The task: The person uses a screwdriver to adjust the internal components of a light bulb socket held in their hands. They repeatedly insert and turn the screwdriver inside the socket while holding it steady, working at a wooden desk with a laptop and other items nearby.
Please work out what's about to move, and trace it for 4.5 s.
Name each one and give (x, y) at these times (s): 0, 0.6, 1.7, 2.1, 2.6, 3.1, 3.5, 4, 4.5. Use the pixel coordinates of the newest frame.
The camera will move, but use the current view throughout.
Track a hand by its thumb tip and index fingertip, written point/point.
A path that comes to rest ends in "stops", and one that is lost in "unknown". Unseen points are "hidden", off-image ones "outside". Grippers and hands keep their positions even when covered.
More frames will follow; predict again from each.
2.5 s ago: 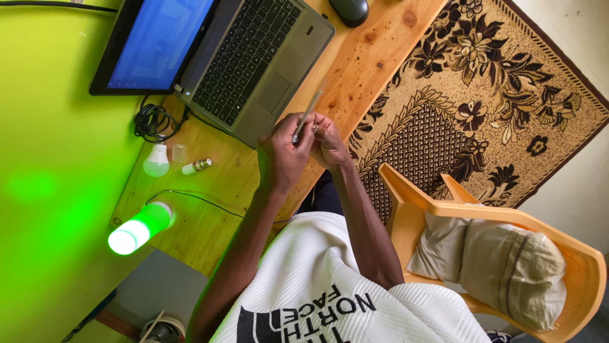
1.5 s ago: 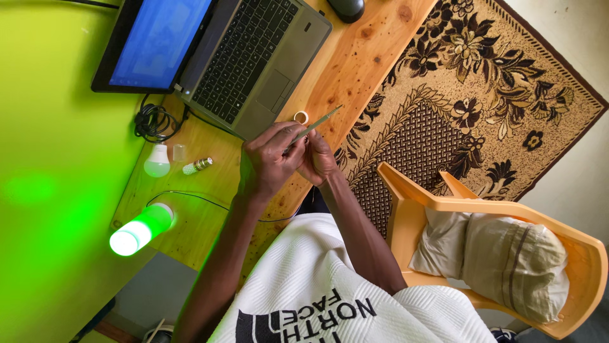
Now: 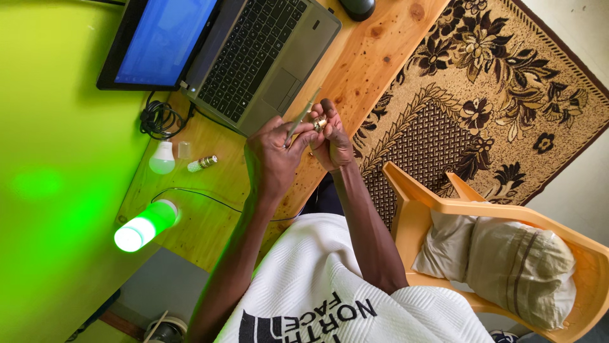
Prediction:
clear-handled tester screwdriver: (300, 120) (317, 127) (330, 149) (342, 179) (312, 145) (320, 153) (326, 160) (334, 168) (360, 200)
small metal bulb socket: (320, 123) (322, 120) (369, 189) (401, 169) (396, 162) (399, 155) (398, 155) (395, 163) (393, 174)
left hand: (314, 135)/(309, 122) (316, 135)/(319, 117) (345, 147)/(343, 141) (345, 184)/(343, 185) (315, 147)/(310, 152) (309, 132)/(310, 127) (303, 129)/(300, 128) (337, 167)/(337, 170) (371, 204)/(371, 200)
right hand: (327, 127)/(330, 114) (333, 125)/(332, 111) (380, 190)/(382, 184) (410, 173)/(410, 165) (402, 165)/(404, 160) (405, 158)/(405, 154) (404, 157)/(405, 152) (401, 166)/(401, 159) (401, 179)/(399, 168)

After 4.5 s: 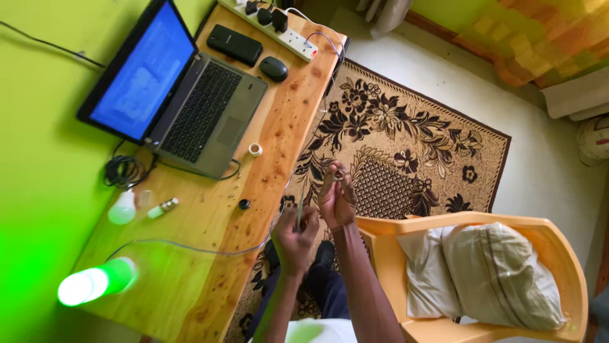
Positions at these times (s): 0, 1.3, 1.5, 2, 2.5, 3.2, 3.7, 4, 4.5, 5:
clear-handled tester screwdriver: (299, 214) (286, 218) (287, 218) (288, 216) (259, 236) (272, 215) (268, 214) (264, 210) (263, 207) (265, 213)
small metal bulb socket: (338, 175) (299, 190) (298, 190) (299, 186) (290, 176) (292, 173) (290, 178) stops
left hand: (315, 216)/(313, 211) (296, 219)/(294, 209) (293, 218)/(294, 209) (293, 215)/(293, 204) (256, 245)/(251, 227) (261, 243)/(263, 219) (249, 237)/(259, 218) (239, 220)/(255, 210) (236, 219)/(257, 205) (239, 226)/(261, 214)
right hand: (349, 177)/(342, 166) (308, 196)/(304, 183) (306, 197)/(302, 186) (307, 192)/(300, 180) (301, 179)/(300, 169) (303, 176)/(303, 164) (300, 178)/(300, 166) (296, 177)/(296, 166) stops

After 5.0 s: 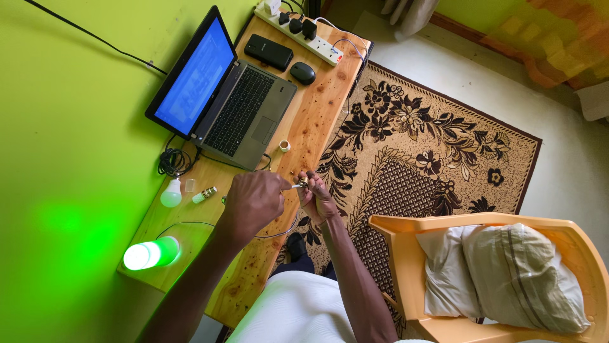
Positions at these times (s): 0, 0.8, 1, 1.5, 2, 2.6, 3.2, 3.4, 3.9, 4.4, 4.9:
clear-handled tester screwdriver: (292, 187) (292, 187) (291, 188) (292, 188) (291, 187) (291, 188) (313, 198) (316, 197) (301, 205) (301, 191) (301, 187)
left hand: (275, 193)/(289, 189) (277, 193)/(281, 196) (277, 193)/(280, 196) (277, 195)/(281, 196) (275, 193)/(281, 192) (276, 200)/(282, 192) (312, 196)/(313, 197) (312, 195)/(310, 203) (306, 201)/(304, 199) (307, 190)/(305, 186) (305, 189)/(305, 180)
right hand: (311, 181)/(310, 174) (310, 181)/(309, 173) (311, 181)/(309, 174) (310, 180)/(309, 174) (310, 181)/(308, 173) (309, 180)/(308, 174) (313, 180)/(313, 175) (312, 180)/(313, 178) (316, 182)/(309, 178) (319, 190)/(311, 187) (315, 191)/(305, 188)

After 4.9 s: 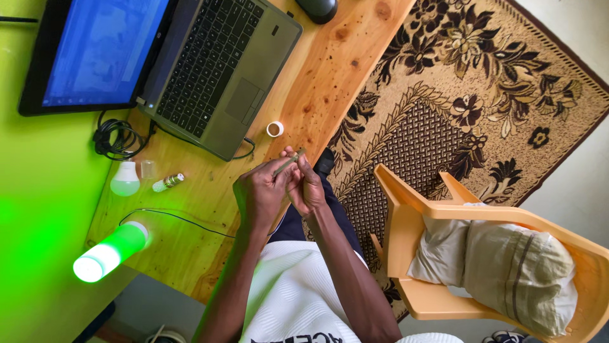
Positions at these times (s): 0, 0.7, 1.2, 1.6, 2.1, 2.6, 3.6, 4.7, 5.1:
clear-handled tester screwdriver: (284, 167) (283, 163) (285, 166) (278, 162) (262, 196) (251, 189) (259, 186) (260, 175) (275, 183)
small metal bulb socket: (295, 157) (288, 148) (291, 145) (292, 147) (307, 142) (301, 143) (301, 144) (295, 144) (293, 148)
left hand: (288, 169)/(290, 157) (281, 157)/(283, 146) (281, 156)/(287, 142) (286, 151)/(280, 143) (260, 171)/(280, 167) (279, 150)/(285, 138) (287, 159)/(279, 154) (286, 146)/(275, 145) (291, 153)/(279, 152)
right hand: (302, 158)/(290, 150) (301, 152)/(294, 149) (302, 151)/(290, 150) (303, 148)/(296, 147) (316, 144)/(310, 141) (314, 143)/(304, 140) (313, 144)/(303, 142) (307, 144)/(300, 147) (305, 147)/(300, 150)

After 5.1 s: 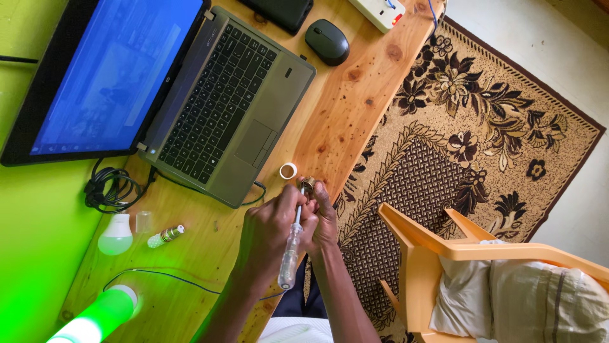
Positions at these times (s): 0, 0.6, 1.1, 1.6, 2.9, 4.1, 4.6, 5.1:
clear-handled tester screwdriver: (294, 238) (286, 237) (280, 235) (285, 239) (286, 242) stops
left hand: (311, 205)/(299, 205) (305, 208)/(295, 204) (302, 207)/(295, 202) (301, 212)/(301, 207) (301, 222)/(307, 207) stops

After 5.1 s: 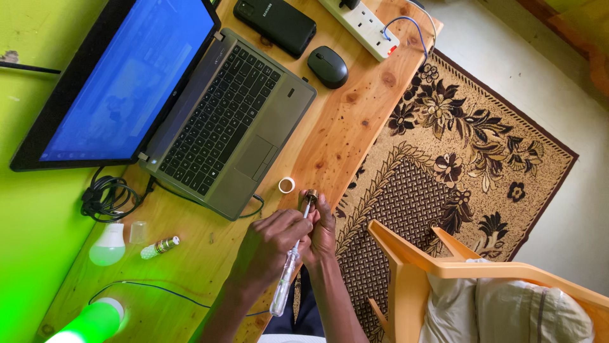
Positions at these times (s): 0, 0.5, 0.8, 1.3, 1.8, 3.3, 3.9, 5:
clear-handled tester screwdriver: (291, 257) (269, 249) (246, 257) (288, 183) (275, 185) (314, 202) (319, 213) (282, 265)
left hand: (304, 235)/(309, 224) (297, 224)/(301, 217) (276, 222)/(285, 216) (300, 201)/(299, 191) (298, 200)/(298, 190) (297, 213)/(300, 198) (291, 213)/(303, 198) (305, 228)/(302, 219)
right hand: (322, 198)/(313, 196) (320, 195)/(309, 203) (326, 196)/(326, 191) (316, 199)/(323, 193) (313, 200)/(320, 193) (316, 203)/(315, 188) (323, 202)/(313, 186) (327, 191)/(320, 182)

